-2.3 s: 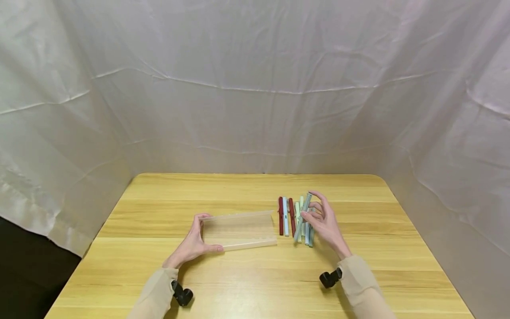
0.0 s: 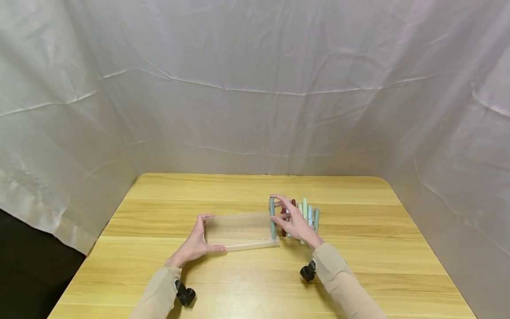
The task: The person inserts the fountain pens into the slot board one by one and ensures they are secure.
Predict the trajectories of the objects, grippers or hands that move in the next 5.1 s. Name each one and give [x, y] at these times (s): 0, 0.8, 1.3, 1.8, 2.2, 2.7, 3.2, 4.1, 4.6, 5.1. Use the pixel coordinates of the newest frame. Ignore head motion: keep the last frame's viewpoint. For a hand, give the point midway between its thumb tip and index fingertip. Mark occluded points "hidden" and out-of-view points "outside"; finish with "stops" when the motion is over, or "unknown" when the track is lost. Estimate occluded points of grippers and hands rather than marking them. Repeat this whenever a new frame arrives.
right hand: [272, 207] [271, 207] [271, 207] [272, 207] [272, 207] [272, 207] [282, 208] [317, 219] [324, 221] [322, 223]

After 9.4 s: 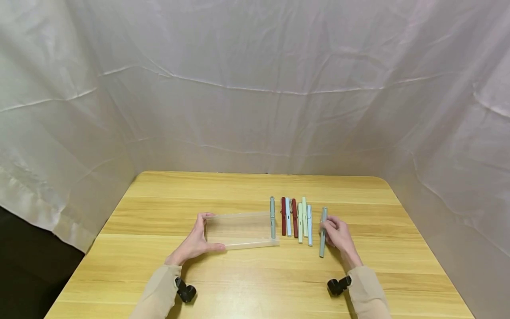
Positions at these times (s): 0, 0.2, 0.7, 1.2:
grey-green fountain pen: [324, 233] [321, 230] [315, 222] [302, 218]
right hand: [322, 222] [320, 218] [315, 212] [305, 206]

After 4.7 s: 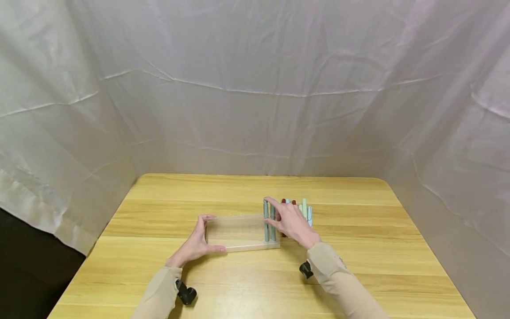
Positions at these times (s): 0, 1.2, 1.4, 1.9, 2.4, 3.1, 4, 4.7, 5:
right hand: [266, 210] [266, 209] [268, 209] [274, 210] [293, 214] [313, 214] stops

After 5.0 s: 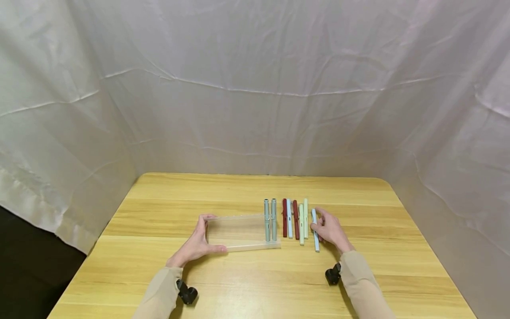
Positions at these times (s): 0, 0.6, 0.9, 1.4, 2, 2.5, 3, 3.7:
light blue fountain pen: [316, 229] [316, 230] [316, 232] [316, 233] [317, 230] [313, 227] [308, 222] [293, 218]
right hand: [316, 216] [315, 216] [314, 217] [315, 218] [318, 213] [317, 210] [312, 206] [297, 204]

